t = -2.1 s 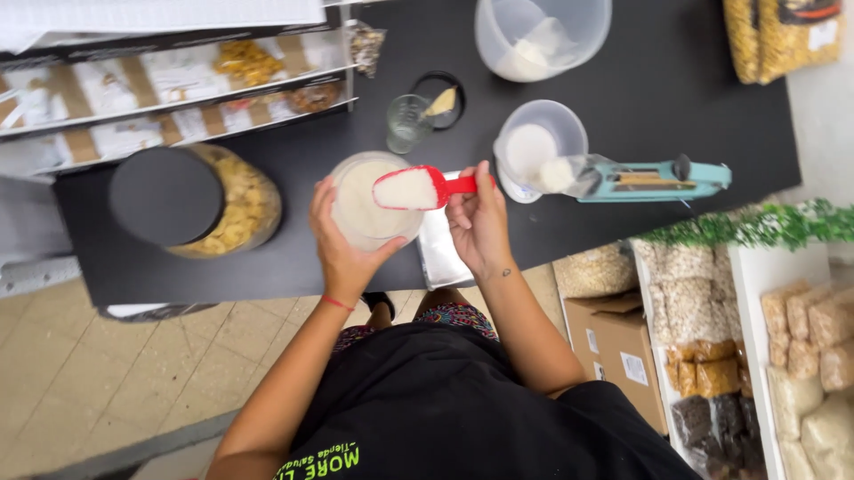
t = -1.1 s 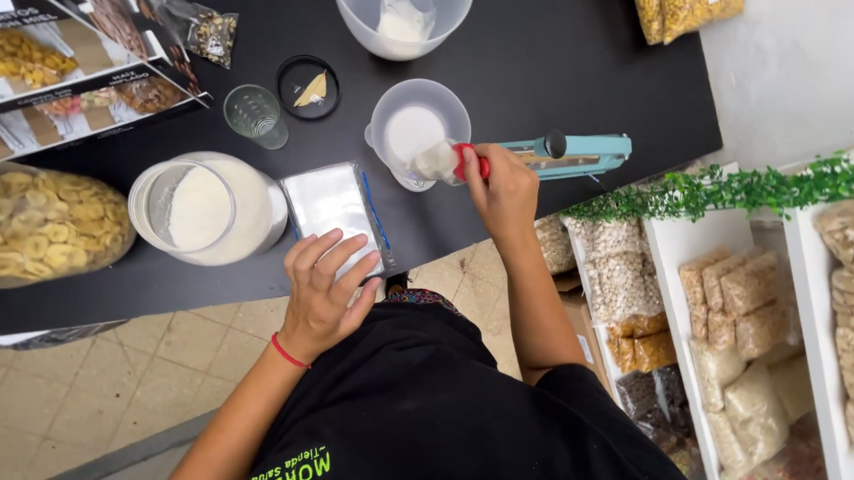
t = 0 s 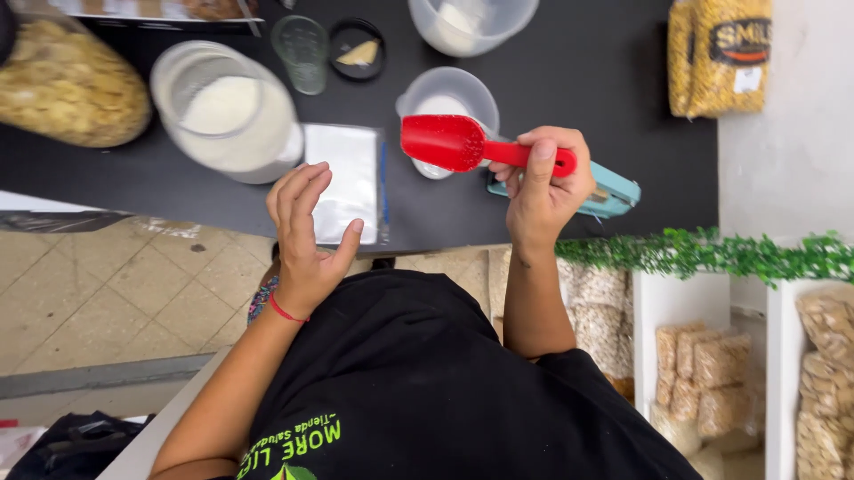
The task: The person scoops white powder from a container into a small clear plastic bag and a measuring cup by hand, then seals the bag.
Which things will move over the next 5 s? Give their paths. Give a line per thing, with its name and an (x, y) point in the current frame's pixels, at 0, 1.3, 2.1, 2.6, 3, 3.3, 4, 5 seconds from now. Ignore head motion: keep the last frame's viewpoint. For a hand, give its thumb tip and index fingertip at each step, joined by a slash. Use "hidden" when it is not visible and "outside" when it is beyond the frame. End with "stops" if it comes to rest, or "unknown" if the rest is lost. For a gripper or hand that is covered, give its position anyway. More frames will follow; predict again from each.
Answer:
red plastic scoop: (467, 145) (284, 98) (526, 181) (515, 144) (546, 147) (553, 137) (486, 141) (526, 166)
left hand: (361, 217)/(328, 172) (245, 161)/(168, 67) (352, 209)/(357, 185) (384, 214)/(388, 187) (404, 219)/(406, 193) (405, 219)/(404, 194) (432, 198)/(418, 134) (441, 199)/(421, 145)
right hand: (552, 140)/(524, 142) (338, 79)/(309, 84) (594, 200)/(573, 193) (558, 127)/(543, 137) (601, 133)/(577, 142) (634, 124)/(602, 131) (499, 126)/(499, 132) (589, 176)/(567, 173)

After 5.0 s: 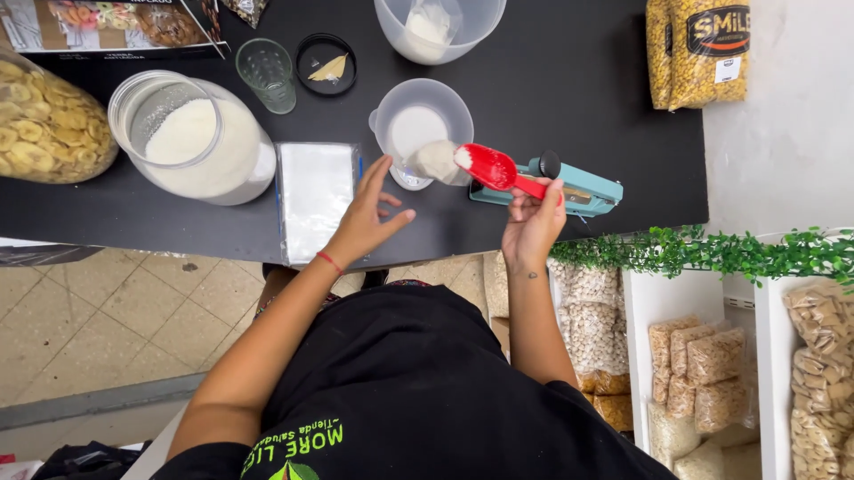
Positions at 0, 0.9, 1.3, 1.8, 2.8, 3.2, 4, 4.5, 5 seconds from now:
red plastic scoop: (500, 172) (197, 132) (182, 143) stops
small clear plastic bag: (439, 161) (439, 161) (439, 161) (439, 161) outside (461, 12) (469, 15) (462, 15) (462, 15)
left hand: (412, 214)/(389, 160) (263, 287)/(272, 248) (257, 283)/(274, 249) (345, 240)/(360, 208) (358, 214)/(352, 197) (335, 227)/(328, 215) (328, 226)/(330, 206) (331, 190)/(327, 162) (326, 202)/(330, 197)
right hand: (562, 182)/(540, 180) (201, 142)/(204, 133) (136, 158)/(163, 140) (478, 189)/(489, 147) outside outside (467, 11)/(494, 2) outside (468, 128)/(467, 99)

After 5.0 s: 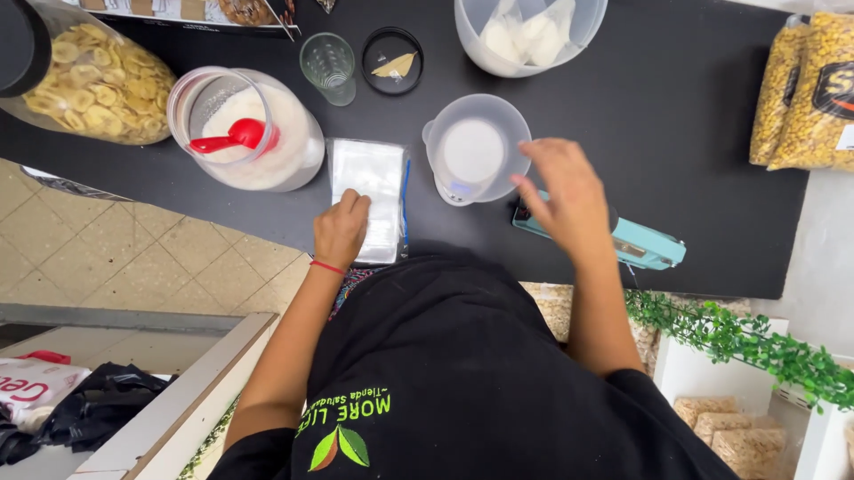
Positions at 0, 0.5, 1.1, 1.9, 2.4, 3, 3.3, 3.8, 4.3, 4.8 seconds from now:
red plastic scoop: (235, 136) (235, 136) (235, 136) (235, 136) (235, 136) (235, 136) (235, 136) (235, 136) (235, 136) (257, 137)
small clear plastic bag: (367, 200) (359, 250) (351, 260) (385, 299) (376, 304) (391, 308) (360, 314) (321, 326) (223, 296) (161, 245)
left hand: (360, 208)/(365, 204) (340, 246)/(334, 243) (296, 245)/(298, 265) (378, 289)/(373, 281) (360, 272)/(385, 249) (372, 248)/(379, 258) (403, 277)/(415, 280) (359, 278)/(364, 282) (179, 226)/(200, 233) (204, 191)/(164, 117)
right hand: (515, 177)/(521, 148) (383, 252)/(378, 225) (413, 237)/(410, 259) (387, 283)/(395, 280) (395, 261)/(389, 257) (432, 250)/(424, 259) (450, 341)/(397, 347) (365, 398)/(357, 385) (221, 280)/(176, 244) (250, 144)/(263, 139)

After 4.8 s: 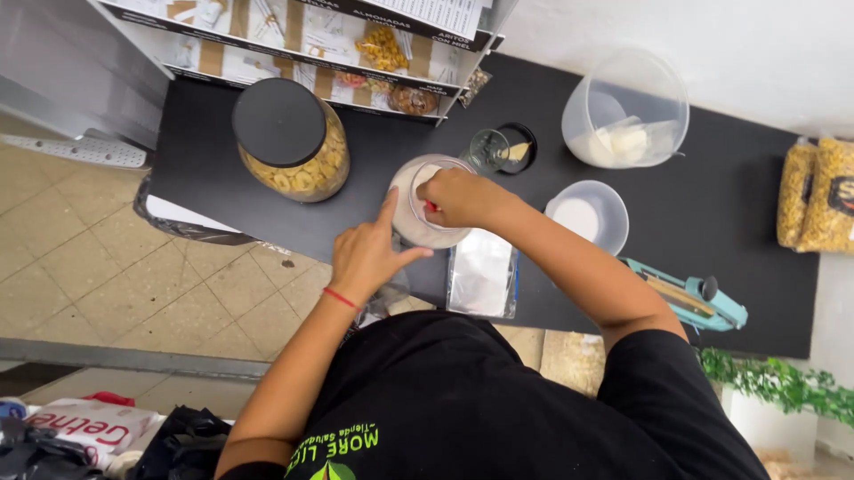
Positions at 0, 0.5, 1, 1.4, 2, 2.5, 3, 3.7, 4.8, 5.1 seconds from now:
red plastic scoop: (431, 207) (433, 203) (435, 198) (457, 192) (463, 190) (477, 190) (427, 184) (415, 201) (444, 189) (460, 188)
small clear plastic bag: (383, 296) (374, 260) (365, 222) (357, 190) (381, 160) (382, 154) (376, 169) (377, 225) (378, 200) (360, 185)
left hand: (428, 254)/(394, 192) (430, 237)/(401, 180) (415, 236)/(397, 179) (377, 227)/(378, 226) (371, 201)/(371, 200) (370, 201)/(369, 198) (371, 218)/(375, 210) (365, 222)/(365, 226) (383, 231)/(384, 234) (355, 220)/(364, 216)
right hand: (429, 213)/(437, 209) (431, 206)/(439, 204) (436, 198)/(433, 211) (481, 175)/(471, 195) (498, 176)/(497, 180) (533, 176)/(523, 181) (443, 166)/(446, 170) (422, 194)/(424, 189) (447, 177)/(443, 182) (504, 163)/(487, 174)

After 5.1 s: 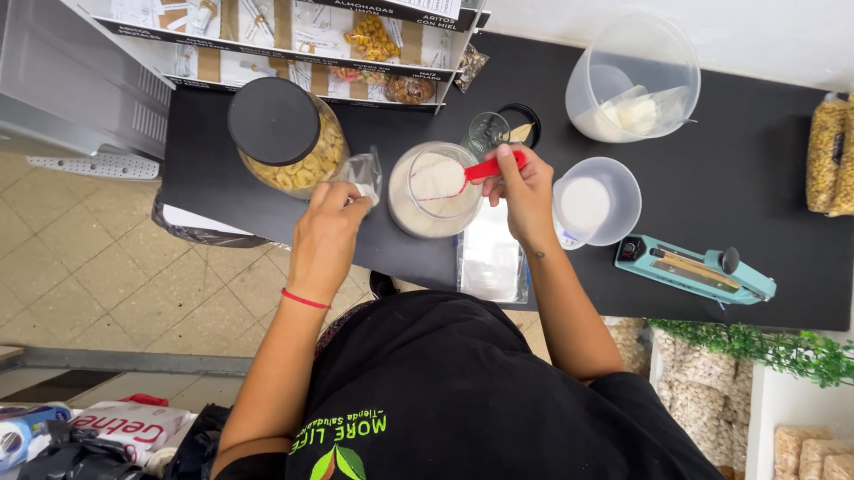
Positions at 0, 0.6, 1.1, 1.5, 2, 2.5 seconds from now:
red plastic scoop: (460, 175) (485, 163) (411, 148) (352, 193) (455, 172) (427, 182)
small clear plastic bag: (360, 179) (362, 181) (355, 200) (350, 225) (363, 206) hidden
left hand: (357, 213)/(366, 209) (351, 212)/(362, 199) (340, 226)/(352, 208) (343, 235)/(350, 221) (356, 243)/(364, 233) (383, 254)/(395, 251)
right hand: (502, 145)/(486, 158) (547, 136)/(524, 149) (461, 102)/(445, 120) (340, 198)/(352, 192) (472, 150)/(469, 155) (431, 183)/(422, 189)

